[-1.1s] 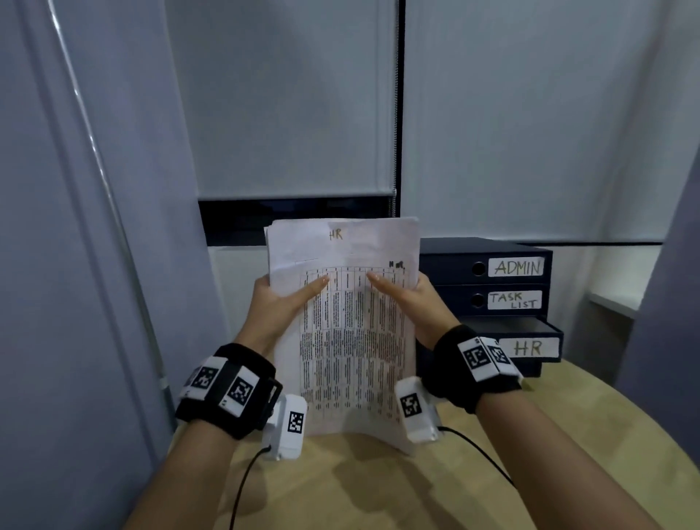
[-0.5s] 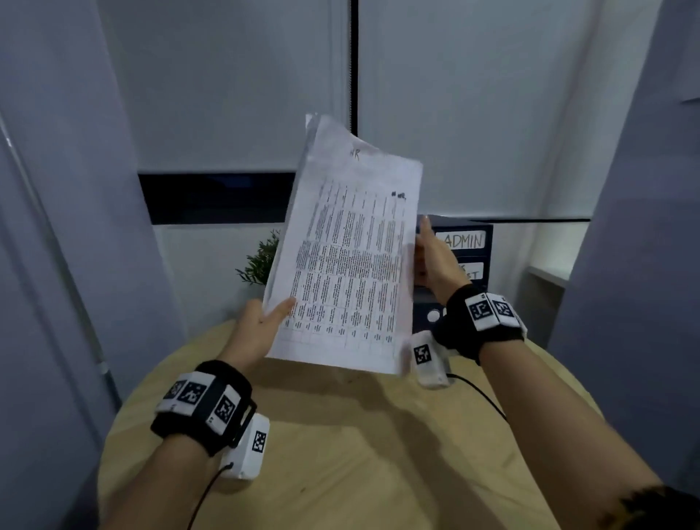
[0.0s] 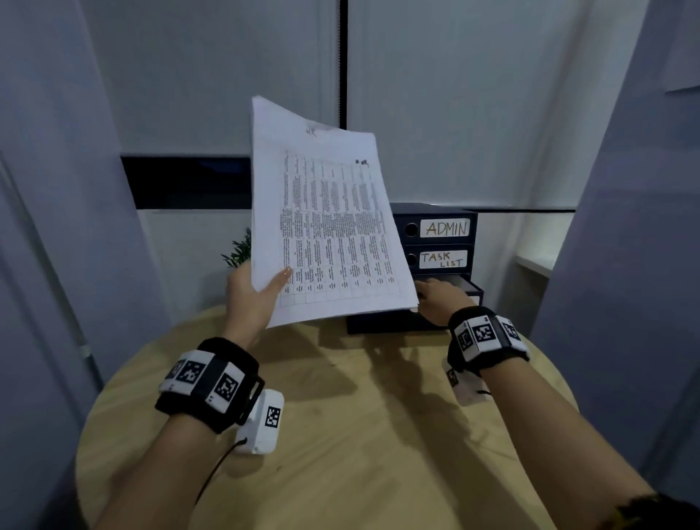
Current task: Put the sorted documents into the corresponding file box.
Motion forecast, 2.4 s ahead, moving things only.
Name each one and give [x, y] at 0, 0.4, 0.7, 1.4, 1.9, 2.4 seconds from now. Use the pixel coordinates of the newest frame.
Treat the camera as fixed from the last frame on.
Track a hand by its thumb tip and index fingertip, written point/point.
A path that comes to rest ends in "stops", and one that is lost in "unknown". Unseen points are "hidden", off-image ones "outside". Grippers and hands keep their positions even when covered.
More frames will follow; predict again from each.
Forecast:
stack of printed papers marked HR: [326, 224] [378, 265] [413, 301] [427, 290] [415, 296] hidden
dark blue drawer labeled HR: [427, 297] [460, 327] [451, 326] [431, 323] [431, 323] [410, 292]
left hand: [287, 267]/[276, 256] [309, 271]/[306, 268] [342, 310]/[340, 304] [388, 294]/[380, 284] [419, 352]/[397, 309] [387, 339]/[386, 286]
right hand: [417, 299]/[407, 286] [434, 296]/[432, 304] [486, 282]/[473, 288] [482, 272]/[472, 297] [438, 335]/[459, 302] [396, 303]/[428, 280]

